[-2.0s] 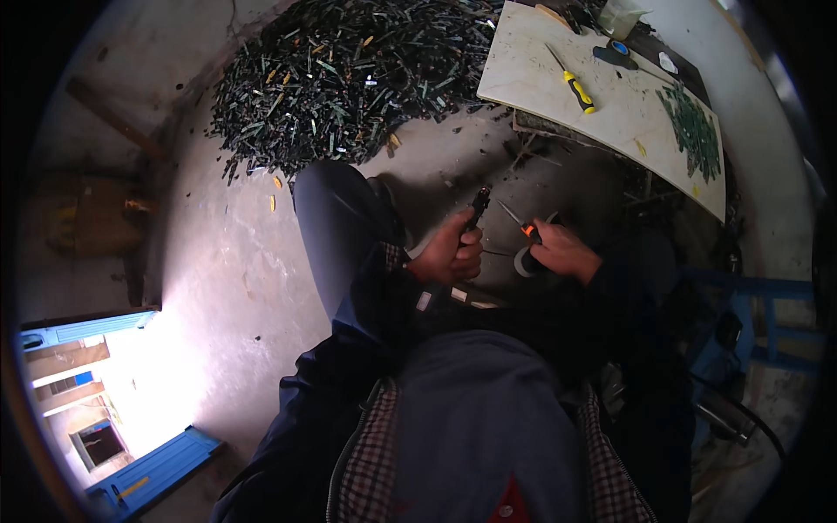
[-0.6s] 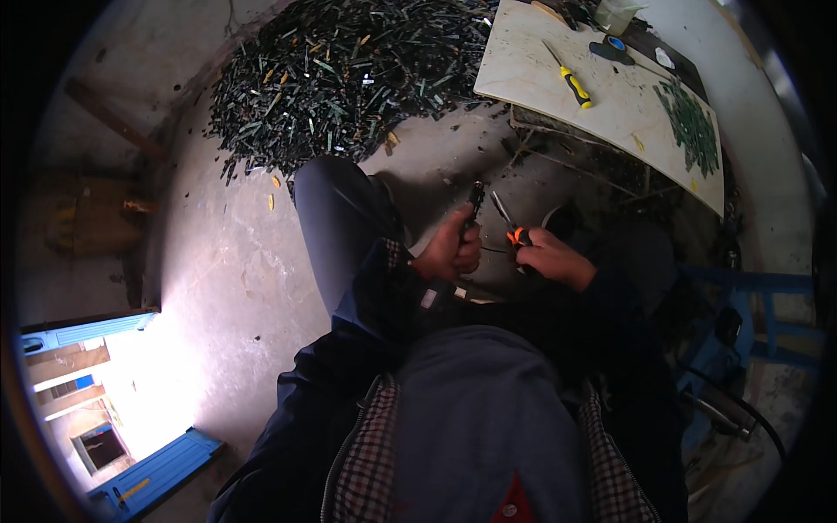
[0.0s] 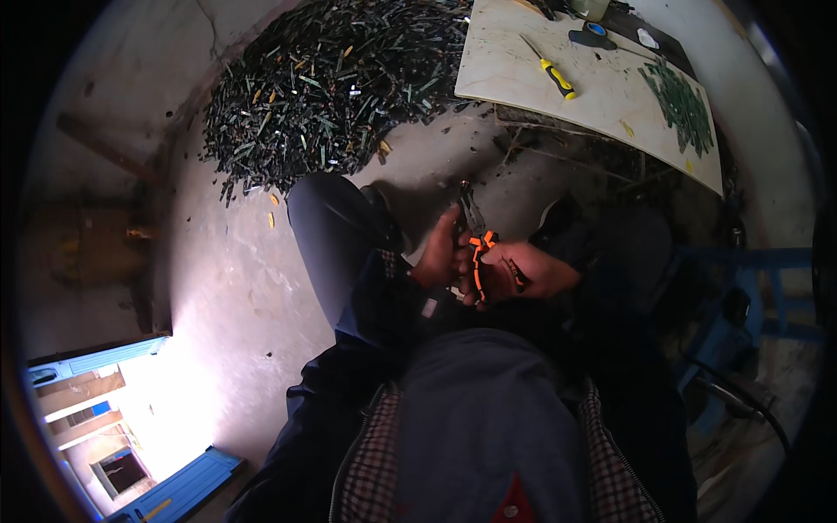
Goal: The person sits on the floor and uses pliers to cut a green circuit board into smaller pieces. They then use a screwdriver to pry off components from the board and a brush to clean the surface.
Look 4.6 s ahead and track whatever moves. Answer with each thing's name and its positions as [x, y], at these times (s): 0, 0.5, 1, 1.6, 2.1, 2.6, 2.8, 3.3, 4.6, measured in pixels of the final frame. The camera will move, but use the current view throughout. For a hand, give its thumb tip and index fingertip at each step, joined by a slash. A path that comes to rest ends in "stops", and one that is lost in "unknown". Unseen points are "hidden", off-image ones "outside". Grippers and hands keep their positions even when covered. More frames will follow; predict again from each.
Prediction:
orange-handled needle-nose pliers: [483, 242] [479, 237] [477, 239] [482, 235] [501, 239] [522, 226] [515, 228] [520, 190] [512, 241]
narrow green circuit board in black casing: [463, 209] [461, 208] [460, 209] [462, 208] [471, 210] [463, 208] [465, 205] [485, 216] [471, 220]
left hand: [451, 203]/[458, 241] [448, 205]/[460, 238] [442, 208]/[464, 237] [450, 207]/[457, 251] [459, 208]/[455, 248] [451, 206]/[451, 243] [451, 207]/[453, 244] [471, 216]/[467, 253] [459, 205]/[465, 245]
right hand: [486, 256]/[460, 253] [482, 247]/[458, 260] [478, 249]/[454, 260] [487, 242]/[469, 254] [499, 258]/[501, 254] [516, 245]/[514, 243] [513, 245]/[510, 253] [504, 204]/[499, 202] [518, 278]/[505, 262]

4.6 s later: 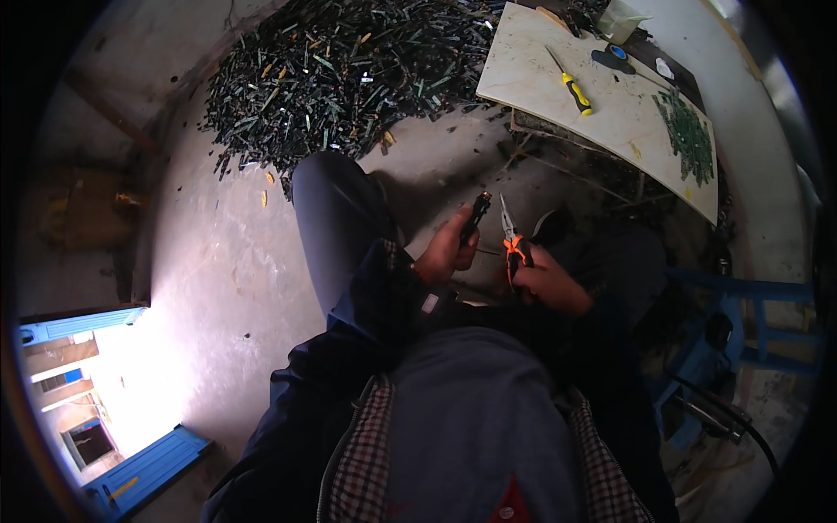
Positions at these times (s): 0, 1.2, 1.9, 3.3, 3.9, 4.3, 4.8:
left hand: [464, 202]/[466, 243] [471, 205]/[465, 241] [474, 205]/[466, 244] [477, 214]/[466, 247] [471, 211]/[468, 246] stops
right hand: [515, 280]/[503, 263] [517, 272]/[525, 262] [516, 274]/[525, 263] [521, 264]/[508, 269] [515, 262]/[520, 254] [514, 276]/[510, 271] [507, 275]/[498, 270]

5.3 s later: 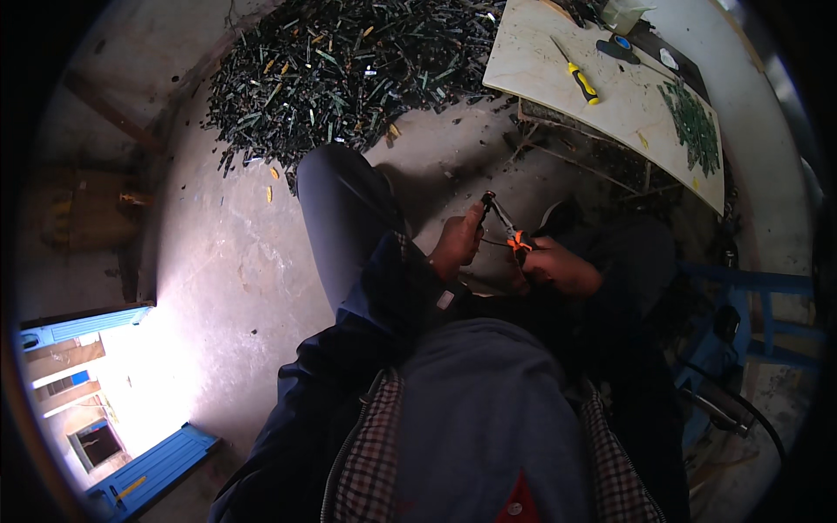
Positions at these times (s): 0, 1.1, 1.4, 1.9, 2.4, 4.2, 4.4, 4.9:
right hand: [526, 265]/[512, 263] [528, 269]/[525, 267] [531, 270]/[531, 268] [539, 267]/[538, 265] [532, 255]/[527, 248] [531, 261]/[521, 256] [532, 259]/[525, 255] [532, 260]/[530, 263]

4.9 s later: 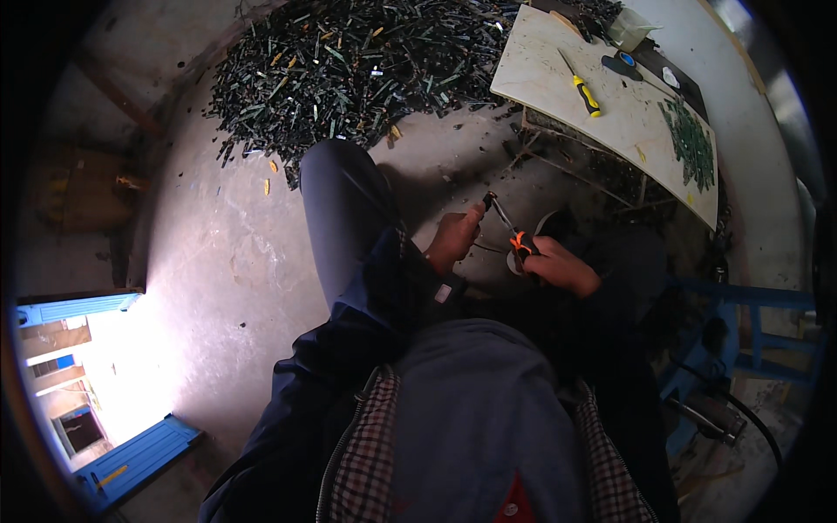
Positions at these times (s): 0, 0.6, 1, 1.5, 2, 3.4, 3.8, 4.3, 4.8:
orange-handled needle-nose pliers: [519, 242] [522, 240] [530, 240] [533, 238] [519, 238] [569, 185] [638, 134] [627, 127] [629, 126]
left hand: [481, 202]/[467, 236] [482, 203]/[471, 237] [486, 209]/[470, 241] [485, 213]/[467, 246] [485, 221]/[465, 252] [466, 194]/[464, 233] [464, 194]/[466, 231] [463, 194]/[470, 230] [490, 205]/[491, 239]
right hand: [527, 265]/[525, 267] [530, 262]/[519, 262] [541, 260]/[525, 264] [545, 249]/[530, 262] [528, 259]/[522, 269] [558, 213]/[558, 211] [630, 143]/[643, 147] [628, 140]/[639, 138] [515, 200]/[511, 196]

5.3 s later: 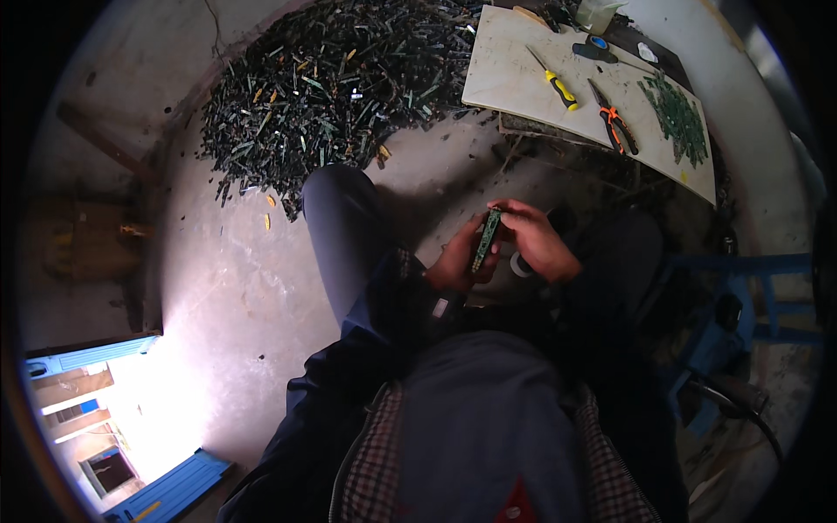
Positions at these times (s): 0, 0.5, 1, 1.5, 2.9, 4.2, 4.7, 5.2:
narrow green circuit board in black casing: [487, 238] [479, 233] [471, 234] [484, 230] [498, 234] [507, 223] [499, 234] [491, 235]
left hand: [480, 214]/[490, 250] [474, 211]/[485, 241] [464, 209]/[480, 230] [471, 211]/[469, 242] [481, 221]/[495, 253] [494, 230]/[497, 256] [486, 229]/[492, 261] [473, 219]/[475, 254]
right hand: [504, 214]/[490, 206] [499, 211]/[497, 203] [475, 259]/[481, 226] [503, 246]/[495, 234] [532, 218]/[520, 215] [524, 211]/[512, 208] [519, 215]/[508, 209] [510, 231]/[500, 221]

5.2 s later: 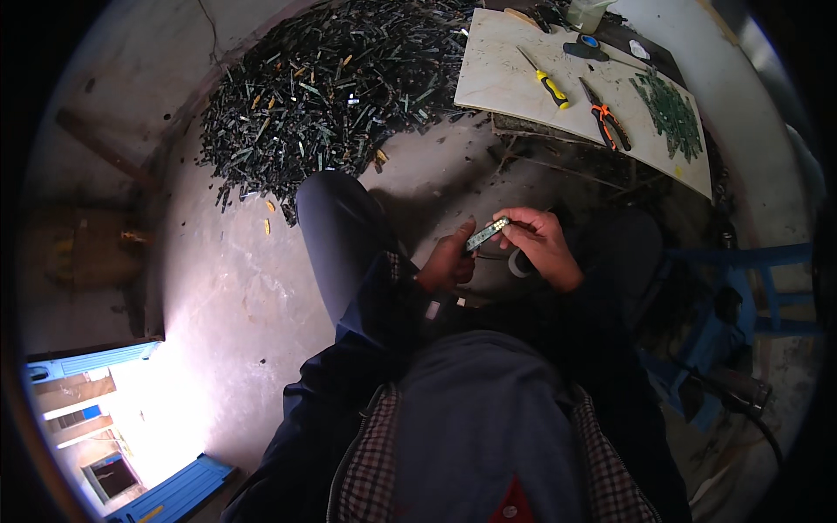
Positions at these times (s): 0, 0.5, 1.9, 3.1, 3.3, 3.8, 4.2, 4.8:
narrow green circuit board in black casing: [487, 234] [488, 245] [487, 244] [482, 199] [470, 157] [470, 123] [482, 117] [485, 116]
yellow and black screwdriver: [545, 80] [545, 80] [545, 80] [545, 80] [542, 80] [538, 108] [534, 120] [539, 114]
left hand: [469, 219]/[471, 254] [475, 227]/[472, 263] [472, 230]/[468, 264] [469, 191]/[476, 226] [457, 152]/[468, 184] [456, 122]/[466, 146] [469, 111]/[477, 139] [471, 110]/[480, 140]
right hand: [504, 229]/[495, 220] [512, 240]/[498, 235] [506, 232]/[501, 233] [566, 105]/[578, 95] [553, 102]/[566, 93] [562, 132]/[558, 121] [562, 139]/[560, 124] [565, 134]/[564, 118]

